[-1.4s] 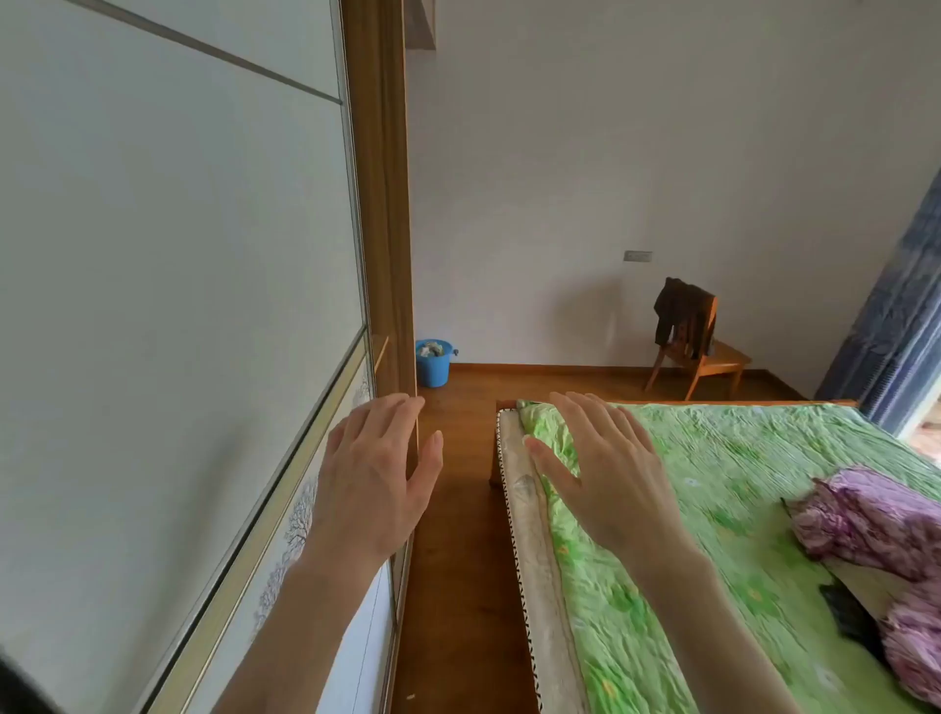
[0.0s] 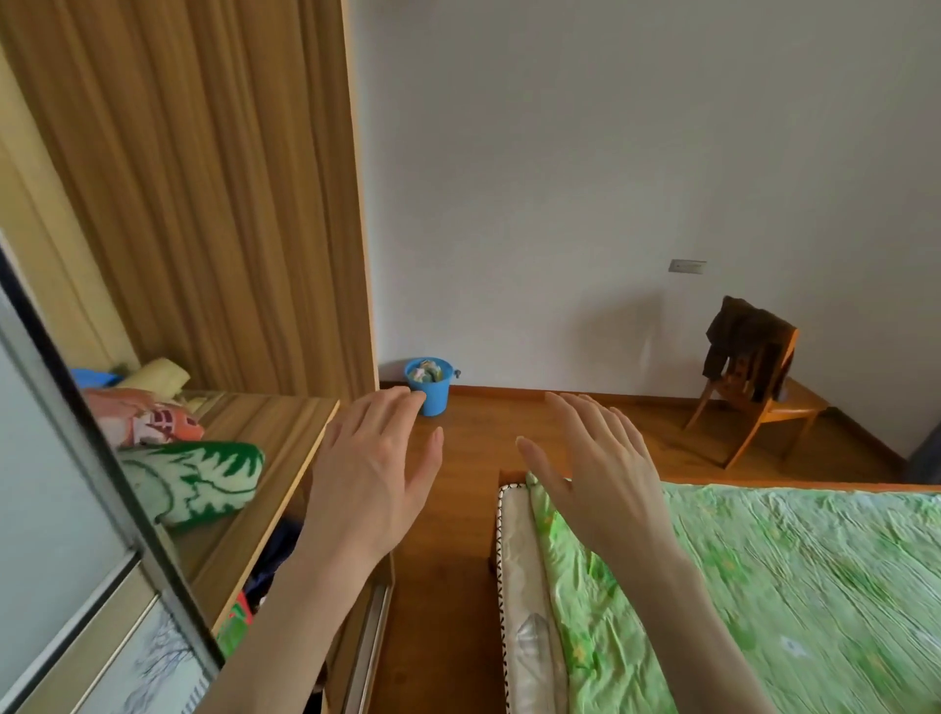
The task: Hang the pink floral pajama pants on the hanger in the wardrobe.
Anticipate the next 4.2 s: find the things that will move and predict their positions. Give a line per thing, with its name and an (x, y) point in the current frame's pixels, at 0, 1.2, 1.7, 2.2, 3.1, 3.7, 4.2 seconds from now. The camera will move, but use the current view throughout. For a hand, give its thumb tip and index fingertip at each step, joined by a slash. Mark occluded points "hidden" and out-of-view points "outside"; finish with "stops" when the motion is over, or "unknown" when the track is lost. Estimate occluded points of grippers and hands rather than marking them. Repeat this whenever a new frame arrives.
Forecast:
left hand: (433, 433)/(417, 401) (475, 274)/(471, 267) (489, 253)/(485, 247) (515, 233)/(515, 232) (608, 237)/(614, 237) (704, 246)/(712, 249) (762, 257)/(770, 258)
right hand: (526, 438)/(553, 398) (513, 275)/(530, 265) (524, 253)/(539, 247) (540, 239)/(557, 238) (630, 246)/(653, 248) (726, 259)/(749, 258) (786, 266)/(811, 265)

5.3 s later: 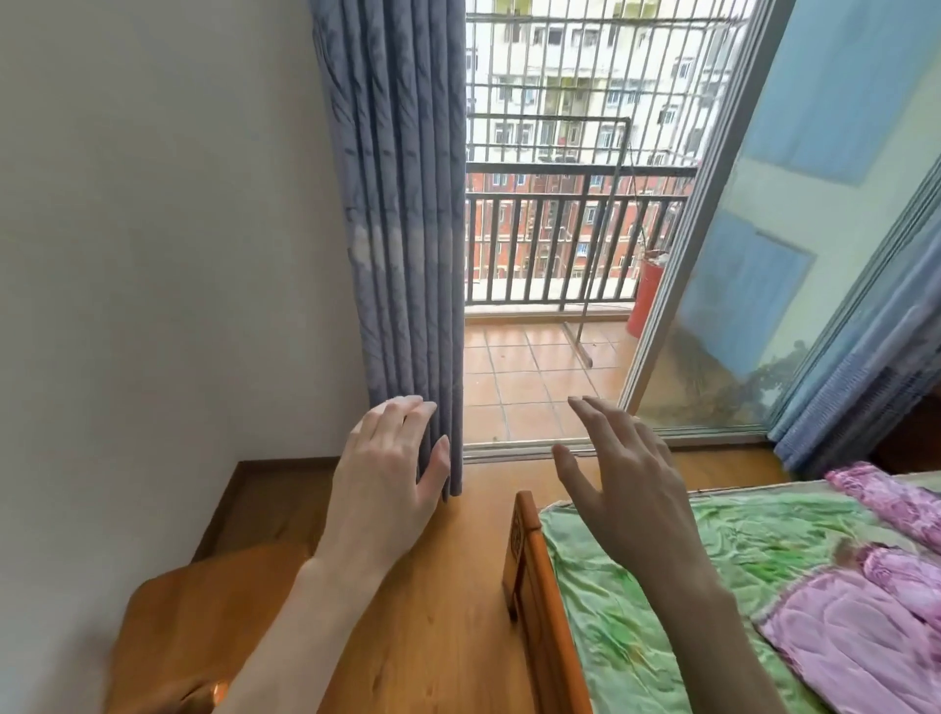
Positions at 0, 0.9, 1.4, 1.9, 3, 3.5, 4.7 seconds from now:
left hand: (441, 441)/(428, 409) (470, 252)/(464, 246) (506, 233)/(506, 226) (578, 223)/(581, 219) (785, 223)/(795, 218) (886, 239)/(901, 238) outside
right hand: (561, 447)/(573, 402) (514, 257)/(529, 246) (536, 233)/(556, 230) (614, 222)/(637, 222) (819, 246)/(852, 246) (905, 271)/outside outside

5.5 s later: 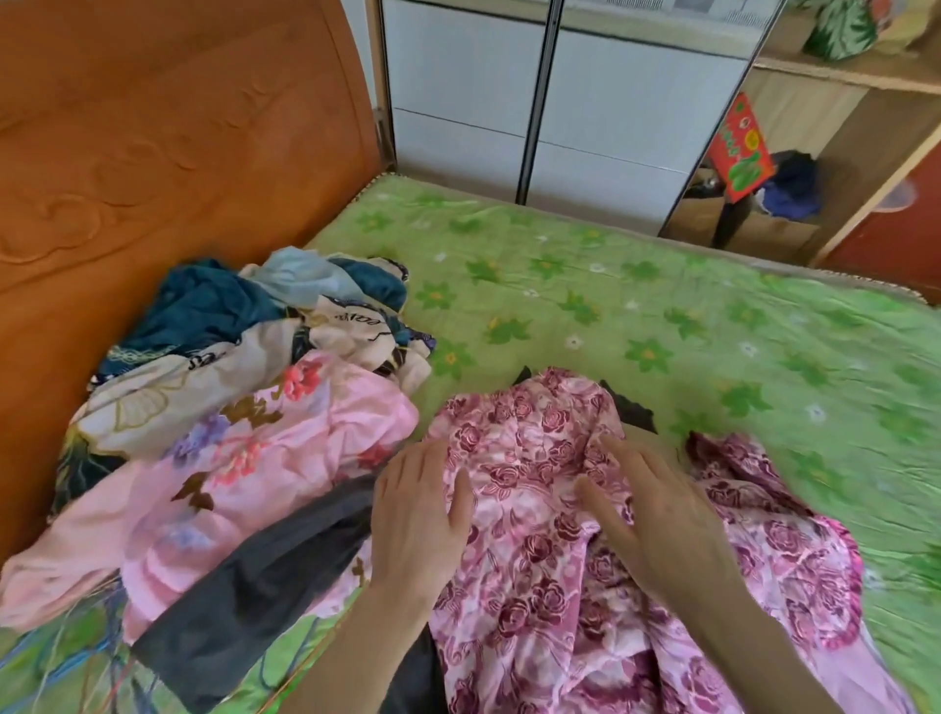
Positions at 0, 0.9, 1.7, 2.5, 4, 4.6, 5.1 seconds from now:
pink floral pajama pants: (529, 523) (531, 498) (554, 490) outside hidden hidden hidden
left hand: (462, 472)/(446, 446) (448, 429)/(430, 433) (466, 430)/(465, 422) (546, 663)/(569, 628) unknown
right hand: (581, 476)/(599, 437) (572, 410)/(599, 389) (629, 392)/(620, 404) outside unknown

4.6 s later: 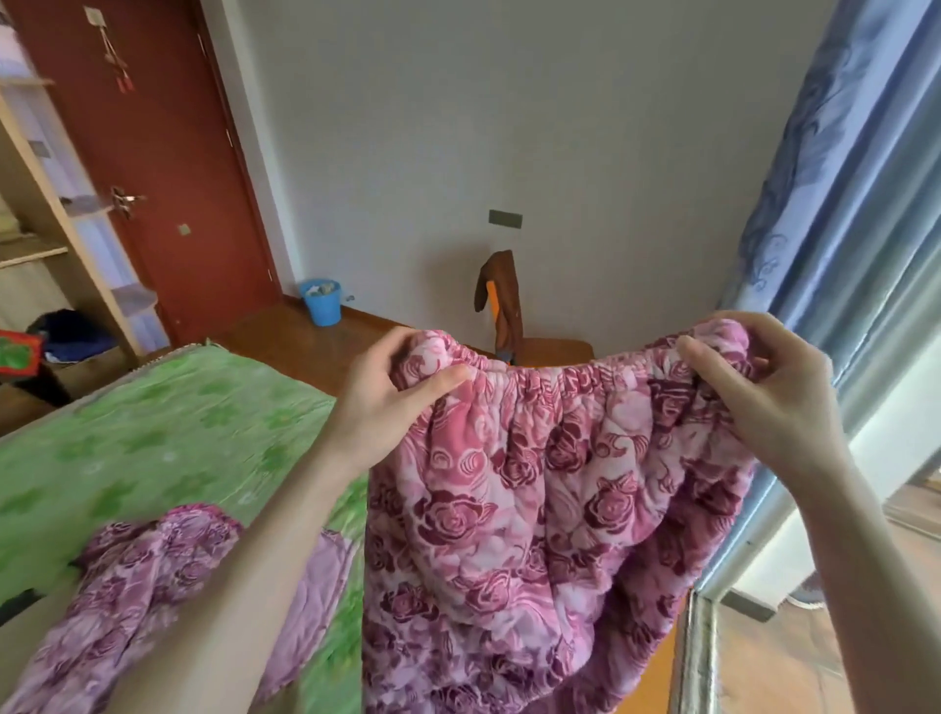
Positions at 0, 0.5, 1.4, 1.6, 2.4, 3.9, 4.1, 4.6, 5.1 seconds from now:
pink floral pajama pants: (544, 523) (613, 397) (578, 261) (575, 260) (560, 211) (378, 187) (358, 182) (307, 175) (236, 174)
left hand: (468, 372)/(449, 354) (541, 291)/(523, 296) (544, 211)/(536, 203) (541, 212)/(530, 206) (521, 174)/(514, 167) (332, 160)/(324, 160) (312, 158)/(304, 158) (262, 151)/(257, 150) (187, 151)/(177, 151)
right hand: (686, 342)/(697, 328) (702, 278)/(716, 266) (641, 188)/(649, 187) (627, 201)/(632, 202) (580, 167)/(579, 167) (375, 149)/(375, 144) (354, 148)/(352, 143) (299, 141)/(298, 135) (228, 137)/(224, 134)

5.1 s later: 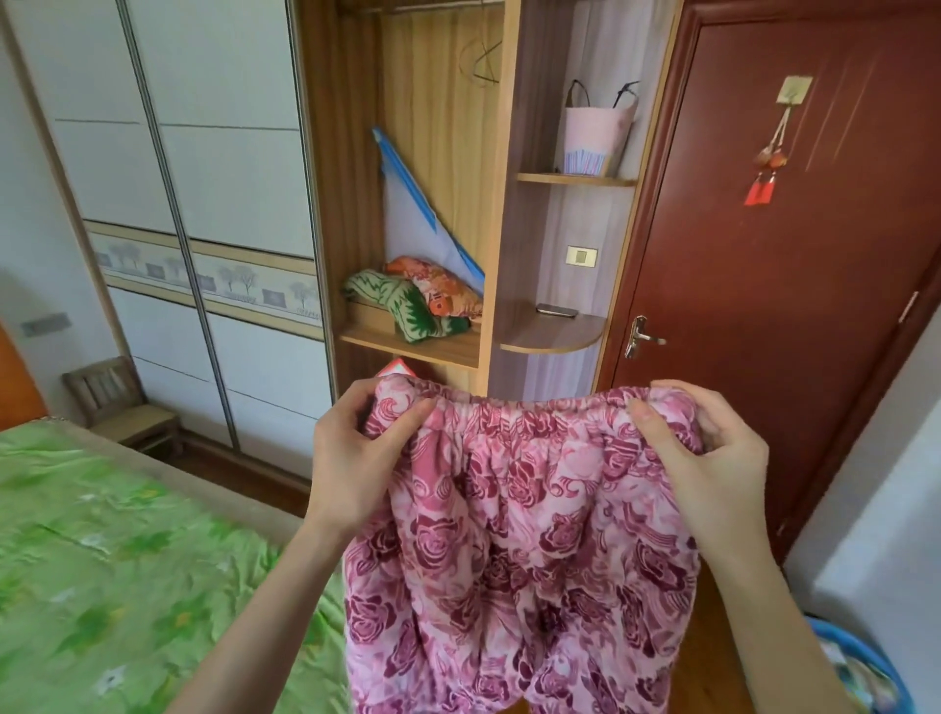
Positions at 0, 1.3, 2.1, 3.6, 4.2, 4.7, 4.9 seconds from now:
pink floral pajama pants: (522, 556) (509, 322) (420, 281) (357, 233) (348, 214) (363, 206) (370, 196)
left hand: (427, 404)/(410, 390) (448, 264)/(437, 264) (375, 246)/(364, 244) (315, 203)/(310, 201) (328, 193)/(322, 188) (344, 177)/(340, 172) (349, 165)/(345, 160)
right hand: (642, 409)/(654, 386) (532, 260)/(534, 255) (434, 233)/(435, 231) (378, 192)/(379, 193) (377, 182)/(383, 183) (397, 167)/(403, 167) (403, 152)/(409, 153)

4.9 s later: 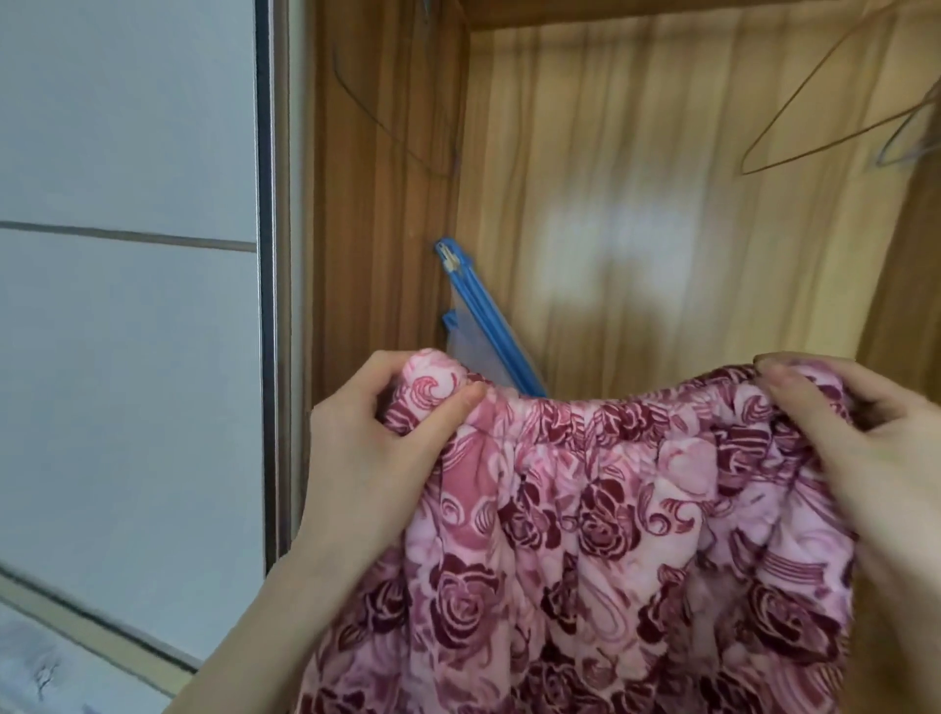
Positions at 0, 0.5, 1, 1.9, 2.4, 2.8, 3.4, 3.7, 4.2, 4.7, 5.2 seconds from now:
pink floral pajama pants: (595, 559) (631, 425) (661, 402) (625, 392) (638, 385) (624, 412) (587, 434) (557, 442) (539, 453) (549, 480) (522, 470)
orange wire hanger: (853, 96) (853, 96) (853, 96) (831, 72) (784, 51) (771, 188) (813, 250) (818, 249) (783, 258) (726, 320) (682, 250)
left hand: (474, 393)/(451, 366) (507, 236)/(495, 226) (588, 174)/(573, 189) (610, 203)/(601, 212) (610, 204)/(600, 219) (614, 207)/(607, 218) (546, 217)/(548, 224) (530, 234)/(530, 236) (565, 257)/(561, 262) (599, 296)/(568, 326) (531, 242)/(496, 295)
right hand: (783, 365)/(766, 356) (824, 178)/(811, 205) (838, 199)/(867, 213) (922, 27)/(930, 26) (865, 17)/(841, 45) (753, 95)/(754, 142) (751, 182)/(743, 208) (747, 197)/(740, 225) (689, 214)/(695, 241) (656, 230)/(639, 282) (787, 267)/(744, 282)

